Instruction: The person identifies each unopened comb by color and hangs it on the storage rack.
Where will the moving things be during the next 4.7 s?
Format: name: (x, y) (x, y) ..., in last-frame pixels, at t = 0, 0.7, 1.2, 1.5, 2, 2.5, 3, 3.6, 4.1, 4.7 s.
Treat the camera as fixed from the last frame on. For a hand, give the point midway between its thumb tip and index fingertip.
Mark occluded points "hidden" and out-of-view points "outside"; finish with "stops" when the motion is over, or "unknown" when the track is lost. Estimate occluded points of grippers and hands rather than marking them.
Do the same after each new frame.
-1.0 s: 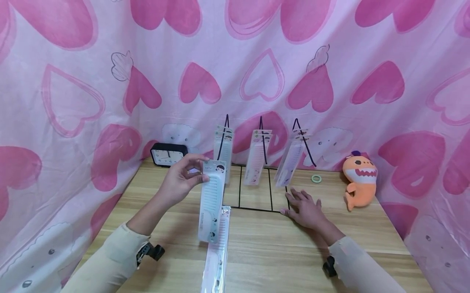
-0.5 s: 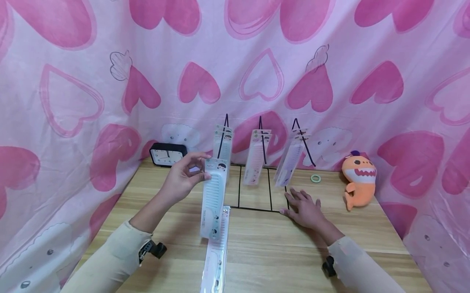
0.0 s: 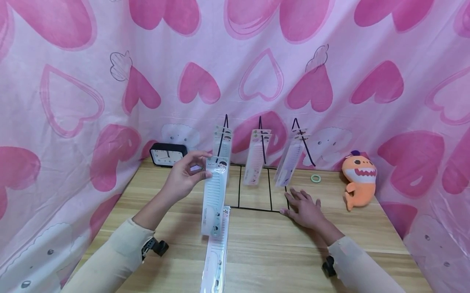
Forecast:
packaged light blue comb: (214, 197) (220, 173) (223, 168) (223, 167) (223, 165) (221, 164) stops
left hand: (210, 166) (213, 154) (215, 146) (215, 145) (215, 144) (215, 144) (212, 146) (206, 168) (208, 192) (216, 210)

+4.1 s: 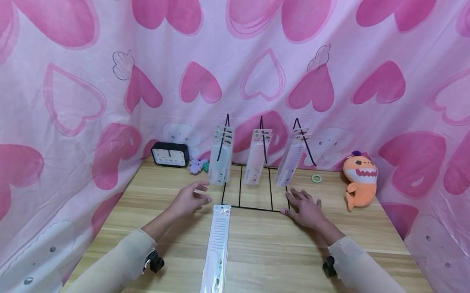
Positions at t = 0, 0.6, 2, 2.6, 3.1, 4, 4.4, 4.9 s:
packaged light blue comb: (217, 250) (217, 250) (217, 250) (217, 247) (220, 241) (219, 206) (218, 201) (217, 199)
left hand: (209, 192) (217, 210) (218, 214) (219, 211) (222, 202) (215, 173) (211, 167) (211, 166)

